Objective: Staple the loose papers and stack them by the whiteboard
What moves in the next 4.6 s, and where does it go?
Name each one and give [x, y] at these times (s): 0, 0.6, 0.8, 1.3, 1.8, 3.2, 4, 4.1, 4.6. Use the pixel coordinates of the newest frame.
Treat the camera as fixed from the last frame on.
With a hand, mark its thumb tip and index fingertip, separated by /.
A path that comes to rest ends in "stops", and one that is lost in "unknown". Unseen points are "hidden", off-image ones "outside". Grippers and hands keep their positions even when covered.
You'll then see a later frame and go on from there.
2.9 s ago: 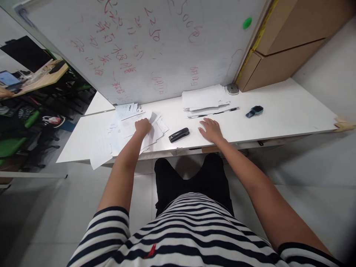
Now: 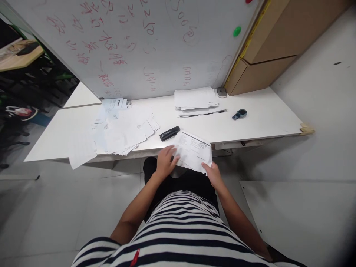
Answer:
printed paper sheets: [193, 152] [182, 157] [181, 140] [176, 136] [171, 133] [173, 138] [206, 146] [205, 148] [198, 152]
left hand: [179, 159]/[178, 151] [170, 162]/[172, 157] [166, 149]/[167, 146] [165, 143]/[163, 137] [161, 140]/[159, 133] [164, 140]/[163, 136] [174, 136]/[171, 130] [175, 137]/[171, 133] [175, 139]/[171, 135]
right hand: [201, 162]/[200, 159] [199, 158]/[195, 154] [193, 147]/[193, 141] [186, 137]/[189, 132] [183, 139]/[184, 135] [186, 136]/[185, 132] [218, 149]/[218, 148] [217, 150]/[217, 149] [209, 152]/[209, 151]

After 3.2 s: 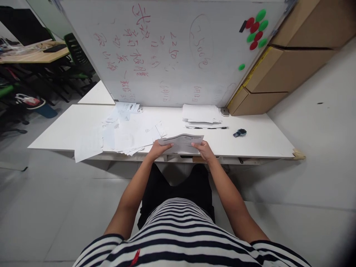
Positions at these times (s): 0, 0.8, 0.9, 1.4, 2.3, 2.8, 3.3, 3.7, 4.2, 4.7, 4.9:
printed paper sheets: [181, 144] [209, 156] [208, 158] [201, 161] [196, 161] [197, 160] [196, 160] [196, 160] [195, 159] [206, 161] [207, 164]
left hand: [173, 144]/[172, 141] [180, 143]/[178, 138] [180, 144]/[177, 140] [180, 146]/[177, 142] [186, 132]/[181, 140] [189, 134]/[187, 135] [187, 136]/[186, 135] [179, 133]/[180, 134] [179, 145]/[176, 142] [174, 140]/[172, 138] [174, 141]/[172, 138]
right hand: [193, 144]/[191, 140] [221, 160]/[220, 160] [220, 161]/[219, 160] [212, 162]/[211, 161] [208, 161]/[207, 160] [208, 159]/[208, 159] [208, 160]/[207, 160] [208, 160]/[207, 158] [208, 159]/[207, 157] [221, 163]/[220, 158] [223, 165]/[222, 159]

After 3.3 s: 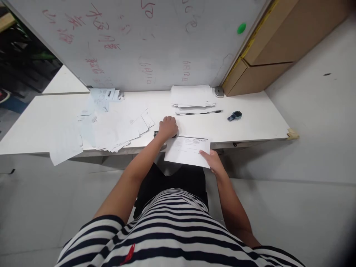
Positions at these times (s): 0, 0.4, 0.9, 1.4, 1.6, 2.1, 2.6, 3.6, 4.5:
printed paper sheets: [187, 151] [187, 152] [186, 151] [196, 154] [197, 158] [190, 158] [187, 155] [191, 96] [191, 95]
left hand: [176, 124]/[176, 124] [165, 123]/[168, 124] [167, 137]/[165, 133] [162, 132]/[159, 129] [162, 132]/[160, 129] [162, 133]/[160, 130] [162, 133]/[161, 130] [167, 135]/[162, 131] [166, 134]/[161, 131]
right hand: [200, 150]/[199, 149] [200, 150]/[199, 147] [200, 149]/[199, 146] [213, 154]/[213, 148] [215, 157]/[214, 149] [208, 157]/[206, 152] [202, 151]/[202, 146] [200, 99]/[206, 88] [189, 107]/[189, 103]

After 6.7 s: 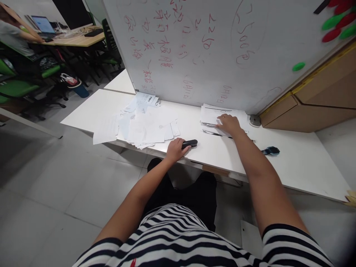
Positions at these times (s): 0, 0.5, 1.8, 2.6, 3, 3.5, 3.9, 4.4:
blank white paper sheets: hidden hidden [156, 129] [154, 116] [191, 148] [203, 177] [201, 173] [202, 176]
left hand: [190, 147]/[185, 142] [190, 147]/[185, 142] [157, 137]/[157, 136] [149, 121]/[148, 119] [179, 141]/[179, 134] [192, 170]/[188, 166] [191, 167]/[189, 163] [194, 166]/[193, 163]
right hand: [217, 125]/[218, 120] [216, 126]/[217, 123] [194, 150]/[197, 142] [194, 150]/[196, 142] [218, 159]/[212, 147] [231, 182]/[218, 173] [222, 180]/[218, 173] [218, 182]/[212, 174]

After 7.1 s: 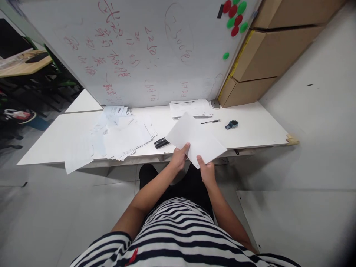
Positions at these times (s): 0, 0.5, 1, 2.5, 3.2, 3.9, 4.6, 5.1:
blank white paper sheets: [196, 139] [211, 153] [196, 158] [189, 158] stops
left hand: [189, 144]/[189, 141] [172, 142]/[170, 136] [171, 147]/[170, 143] [171, 147]/[170, 143] [171, 148]/[171, 143] [183, 135]/[178, 130] [182, 137]/[177, 130] [180, 131]/[178, 128]
right hand: [199, 157]/[200, 151] [214, 162]/[214, 161] [205, 165]/[205, 165] [199, 163]/[199, 164] stops

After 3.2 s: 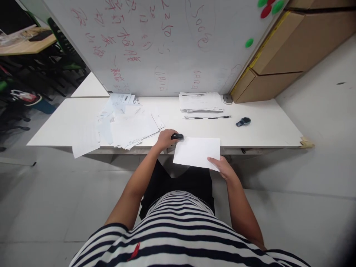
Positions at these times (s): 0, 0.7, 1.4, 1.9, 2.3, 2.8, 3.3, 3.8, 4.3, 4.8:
black stapler: [175, 136] [174, 137] [171, 137] [173, 137] [175, 136] [173, 127] [169, 129] [169, 129] [172, 127] [172, 128]
blank white paper sheets: [197, 153] [197, 153] [197, 152] [196, 153] [196, 153] [206, 148] [200, 132] [196, 133] [202, 134] [205, 100]
left hand: [178, 140]/[178, 136] [191, 128]/[186, 123] [190, 131]/[185, 123] [189, 124]/[187, 120] [178, 135]/[177, 130] [178, 128]/[172, 120] [180, 137]/[182, 132] [180, 139]/[181, 140] [177, 132]/[177, 129] [173, 132]/[169, 126]
right hand: [207, 158]/[206, 157] [208, 158]/[206, 156] [207, 156]/[206, 155] [207, 158]/[206, 156] [206, 158]/[205, 157] [215, 156]/[214, 154] [207, 141]/[206, 139] [207, 141]/[206, 140] [215, 147]/[214, 145] [216, 106]/[219, 108]

